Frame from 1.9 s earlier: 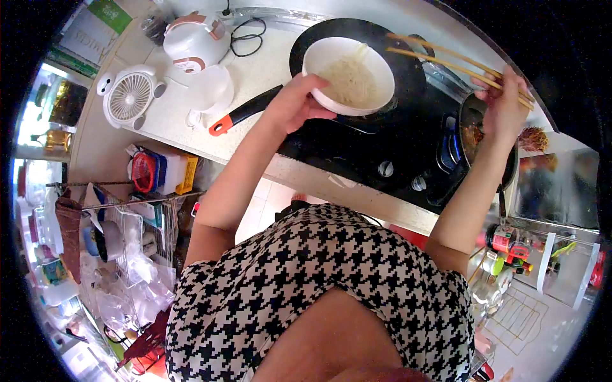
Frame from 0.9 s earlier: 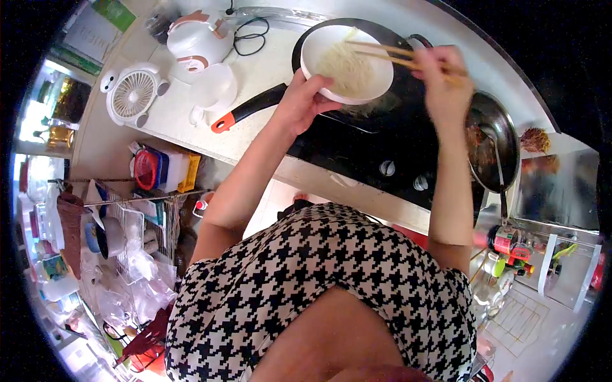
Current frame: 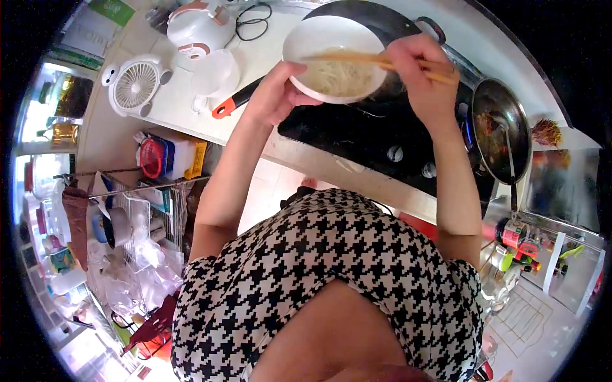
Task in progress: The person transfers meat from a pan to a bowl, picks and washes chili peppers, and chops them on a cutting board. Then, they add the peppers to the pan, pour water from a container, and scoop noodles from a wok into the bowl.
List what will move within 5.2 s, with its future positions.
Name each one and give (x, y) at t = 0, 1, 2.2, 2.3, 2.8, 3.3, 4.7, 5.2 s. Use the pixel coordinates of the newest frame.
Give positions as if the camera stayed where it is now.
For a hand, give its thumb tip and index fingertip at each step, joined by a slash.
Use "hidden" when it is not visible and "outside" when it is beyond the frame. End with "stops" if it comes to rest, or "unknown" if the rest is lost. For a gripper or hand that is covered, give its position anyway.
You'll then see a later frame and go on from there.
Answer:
white bowl: (335, 59) (303, 40) (357, 56) (361, 61) (378, 69) (350, 40) (248, 98) (277, 86)
pair of wooden chopsticks: (381, 63) (414, 72) (453, 46) (461, 37) (500, 7) (445, 30) (455, 73) (456, 67)
bunch of noodles: hidden hidden (412, 32) (415, 23) outside hidden hidden hidden
left hand: (302, 66)/(314, 59) (258, 38)/(277, 31) (318, 54)/(325, 54) (323, 58)/(330, 60) (350, 62)/(353, 68) (326, 48)/(334, 45) (224, 129)/(231, 107) (248, 118)/(253, 94)
right hand: (392, 53)/(396, 55) (428, 56)/(427, 63) (484, 61)/(477, 62) (493, 54)/(484, 53) (527, 28)/(516, 23) (471, 15)/(467, 22) (463, 57)/(461, 63) (473, 63)/(467, 66)

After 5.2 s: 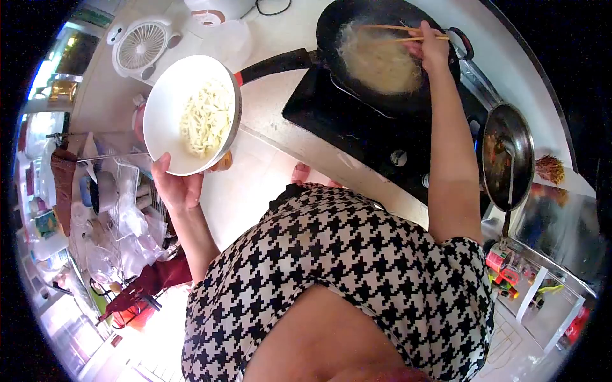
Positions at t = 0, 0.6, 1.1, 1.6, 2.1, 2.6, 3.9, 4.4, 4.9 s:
white bowl: (191, 115) (188, 112) (189, 114) (194, 116) (253, 106) (258, 86) (182, 126) (191, 123) (214, 109)
pair of wooden chopsticks: (404, 33) (378, 37) (393, 47) (375, 46) (382, 2) outside (345, 50) (378, 46) (367, 34)
bunch of noodles: hidden (332, 46) (332, 52) (332, 58) (328, 13) outside hidden hidden hidden
left hand: (165, 156)/(176, 127) (158, 154)/(173, 126) (159, 155)/(172, 127) (159, 159)/(176, 127) (206, 135)/(227, 117) (219, 96)/(244, 90) (159, 163)/(167, 142) (164, 161)/(173, 137) (180, 146)/(194, 121)
right hand: (422, 24)/(416, 29) (406, 35)/(402, 37) (407, 33)/(406, 38) (404, 38)/(395, 42) (424, 8)/(414, 11) outside (343, 37)/(347, 35) (391, 28)/(391, 35) (398, 36)/(389, 38)

